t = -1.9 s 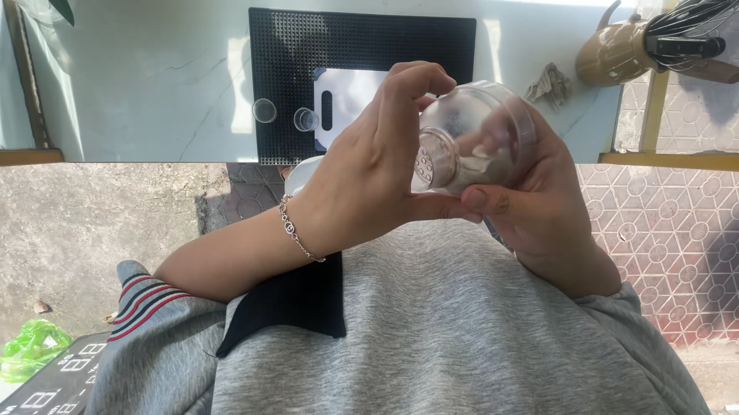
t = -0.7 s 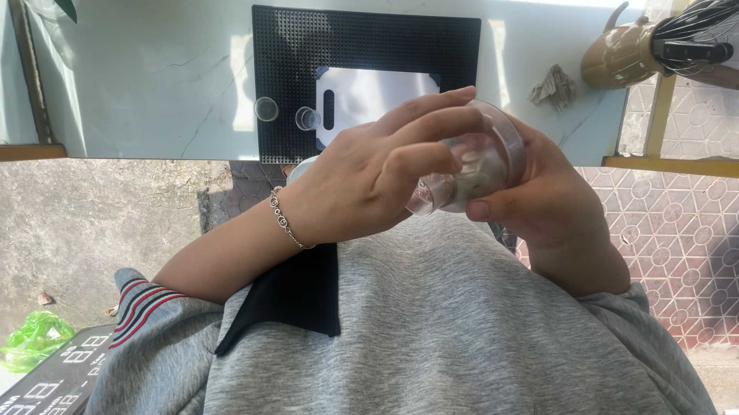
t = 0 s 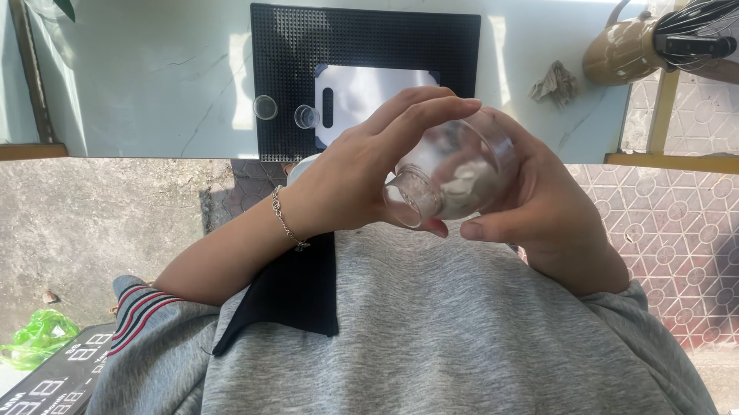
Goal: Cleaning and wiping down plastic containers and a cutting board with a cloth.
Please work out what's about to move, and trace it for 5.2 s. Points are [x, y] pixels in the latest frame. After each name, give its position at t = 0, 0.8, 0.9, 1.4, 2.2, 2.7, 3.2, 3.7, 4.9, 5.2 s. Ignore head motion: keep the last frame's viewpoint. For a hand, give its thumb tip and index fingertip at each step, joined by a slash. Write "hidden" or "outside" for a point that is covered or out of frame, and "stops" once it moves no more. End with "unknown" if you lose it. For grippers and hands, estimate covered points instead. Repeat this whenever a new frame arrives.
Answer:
clear plastic shaker lid with strainer: [455, 164] [469, 133] [462, 123] [468, 140] [461, 175] [453, 165] [442, 163] [414, 145] [420, 123] [429, 137]
small white wiping cloth: [468, 187] [492, 154] [474, 156] [483, 163] [475, 180] [534, 140] [505, 152] [468, 169] [474, 173] [477, 166]
left hand: [438, 241]/[470, 106] [439, 193]/[442, 54] [455, 231]/[450, 69] [461, 218]/[477, 96] [431, 201]/[511, 146] [452, 212]/[459, 132] [432, 232]/[437, 120] [437, 197]/[435, 126] [428, 198]/[406, 73] [430, 201]/[438, 92]
right hand: [465, 228]/[451, 116] [487, 172]/[490, 102] [465, 181]/[496, 119] [476, 200]/[479, 95] [491, 190]/[446, 116] [577, 119]/[547, 119] [540, 140]/[511, 134] [486, 172]/[494, 171] [468, 173]/[501, 160] [483, 167]/[495, 139]

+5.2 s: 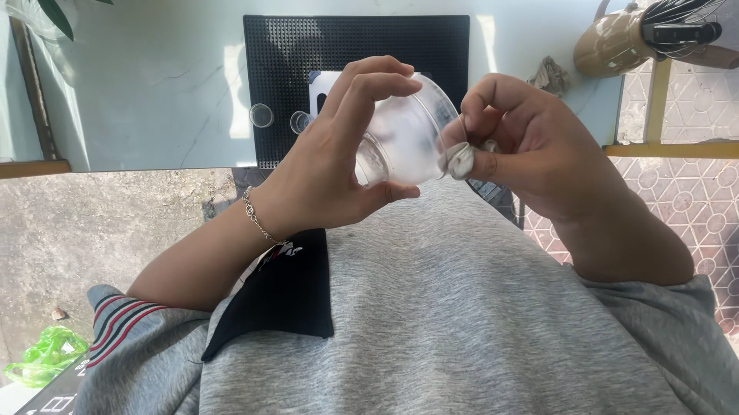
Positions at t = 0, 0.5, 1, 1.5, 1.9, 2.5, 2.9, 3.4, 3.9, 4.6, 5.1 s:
clear plastic shaker lid with strainer: [409, 134] [395, 110] [407, 107] [388, 105] [391, 106] [382, 96] [397, 106] [399, 97] [405, 102] [400, 96] [394, 98]
small white wiping cloth: [460, 160] [451, 145] [445, 145] [445, 154] [436, 146] [429, 140] [439, 129] [454, 117] [458, 116] [462, 130] [450, 139]
left hand: [417, 198]/[412, 89] [399, 180]/[384, 60] [413, 154]/[399, 58] [392, 162]/[390, 71] [407, 162]/[375, 44] [390, 142]/[380, 47] [417, 172]/[396, 47] [427, 163]/[383, 39] [433, 164]/[401, 39] [411, 139]/[404, 50] [366, 99]/[414, 118]
right hand: [465, 161]/[475, 133] [456, 144]/[485, 111] [446, 146]/[469, 112] [440, 153]/[479, 118] [435, 142]/[469, 111] [428, 137]/[464, 106] [446, 123]/[468, 90] [462, 109]/[482, 92] [473, 92]/[486, 86] [473, 114]/[497, 109] [465, 136]/[481, 121]

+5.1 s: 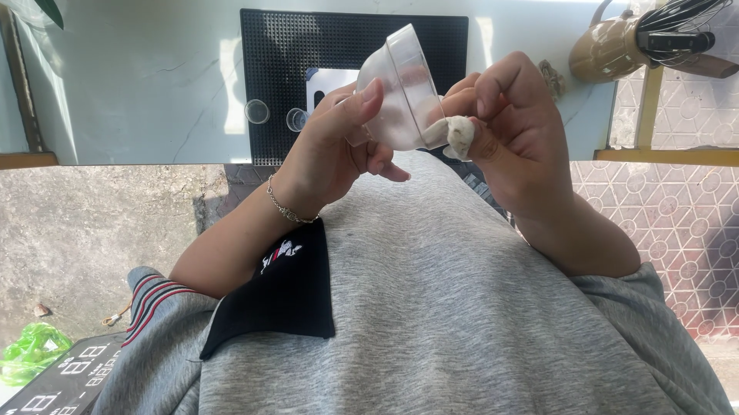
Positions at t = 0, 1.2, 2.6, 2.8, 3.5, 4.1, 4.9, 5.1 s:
small white wiping cloth: [453, 135] [458, 137] [453, 139] [450, 142] [444, 135] [452, 144] [426, 150] [424, 148]
left hand: [370, 92]/[415, 114] [423, 161]/[378, 39] [415, 151]/[363, 47] [406, 145]/[364, 55] [396, 130]/[362, 70] [414, 159]/[384, 76] [388, 126]/[364, 55] [386, 120]/[369, 50]
right hand: [468, 132]/[484, 117] [470, 140]/[494, 113] [459, 136]/[490, 120] [454, 140]/[486, 127] [446, 136]/[481, 114] [460, 139]/[492, 117] [427, 149]/[460, 124] [424, 148]/[460, 120]

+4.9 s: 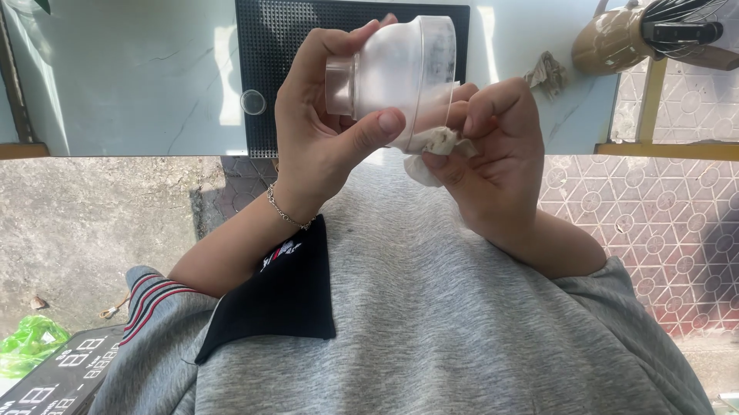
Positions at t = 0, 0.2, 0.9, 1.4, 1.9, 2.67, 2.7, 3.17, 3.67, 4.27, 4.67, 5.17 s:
clear plastic shaker lid with strainer: [396, 83] [395, 84] [415, 82] [420, 79] [430, 88] [423, 92] [420, 95] [400, 91] [414, 98] [420, 167] [416, 191] [413, 191]
small white wiping cloth: [435, 149] [433, 146] [463, 135] [460, 150] [485, 137] [471, 140] [471, 138] [439, 159] [455, 155] [592, 179] [527, 149] [505, 207]
left hand: [397, 123]/[371, 46] [394, 117]/[376, 40] [423, 161]/[381, 39] [419, 147]/[381, 40] [441, 170]/[407, 69] [425, 158]/[393, 51] [425, 159]/[394, 53] [387, 103]/[371, 67] [416, 186]/[378, 48] [394, 201]/[451, 144] [421, 229]/[450, 140] [429, 233]/[431, 136]
right hand: [437, 148]/[472, 122] [433, 146]/[472, 117] [474, 127]/[505, 117] [473, 145]/[504, 118] [508, 115]/[511, 89] [493, 120]/[520, 100] [498, 112]/[524, 95] [434, 170]/[475, 131] [462, 159]/[490, 124] [579, 239]/[644, 220] [464, 247]/[481, 224] [469, 208]/[466, 195]

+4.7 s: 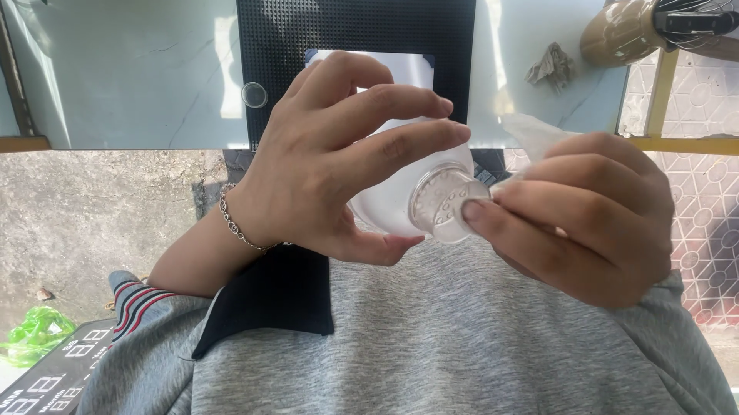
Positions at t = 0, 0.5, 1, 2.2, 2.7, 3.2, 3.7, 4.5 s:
clear plastic shaker lid with strainer: [418, 184] [416, 185] [414, 161] [423, 186] [436, 226] [430, 234] [429, 221] [426, 238]
small white wiping cloth: [533, 141] [510, 201] [515, 154] [483, 211] [538, 238] [514, 259] [487, 280] [505, 261]
left hand: [424, 223]/[453, 132] [432, 227]/[434, 128] [443, 205]/[414, 96] [442, 248]/[423, 125] [418, 296]/[446, 164] [403, 300]/[446, 171] [431, 288]/[445, 160] [394, 297]/[453, 185]
right hand: [468, 242]/[485, 218] [473, 202]/[470, 188] [497, 164]/[493, 147] [436, 221]/[470, 218] [470, 240]/[504, 208] [470, 275]/[512, 247] [443, 269]/[474, 256] [464, 263]/[493, 245]

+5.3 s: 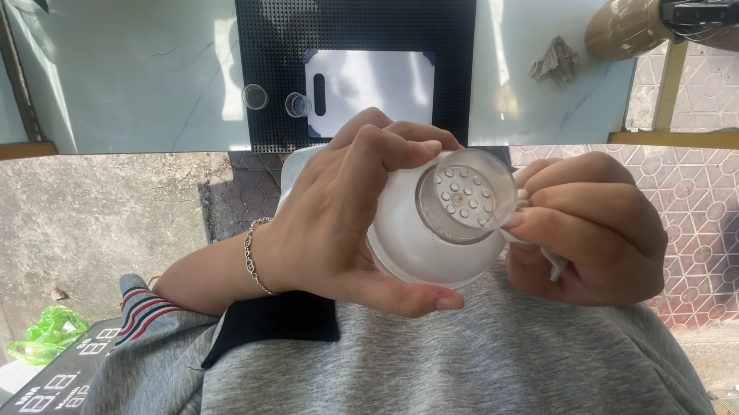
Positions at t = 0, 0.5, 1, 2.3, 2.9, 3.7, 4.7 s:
clear plastic shaker lid with strainer: [441, 216] [437, 208] [445, 236] [439, 221] [449, 193] [430, 238] [437, 213]
small white wiping cloth: [522, 222] [519, 214] [525, 217] [511, 193] [499, 211] [504, 242] [487, 233]
left hand: [448, 305]/[423, 155] [452, 292]/[406, 149] [424, 325]/[458, 156] [457, 298]/[447, 160] [450, 273]/[440, 133] [422, 323]/[445, 181] [454, 281]/[436, 159]
right hand: [496, 235]/[514, 221] [487, 216]/[511, 210] [485, 249]/[519, 229] [484, 211]/[508, 210] [460, 228]/[476, 219] [470, 259]/[499, 228] [468, 232]/[492, 224]

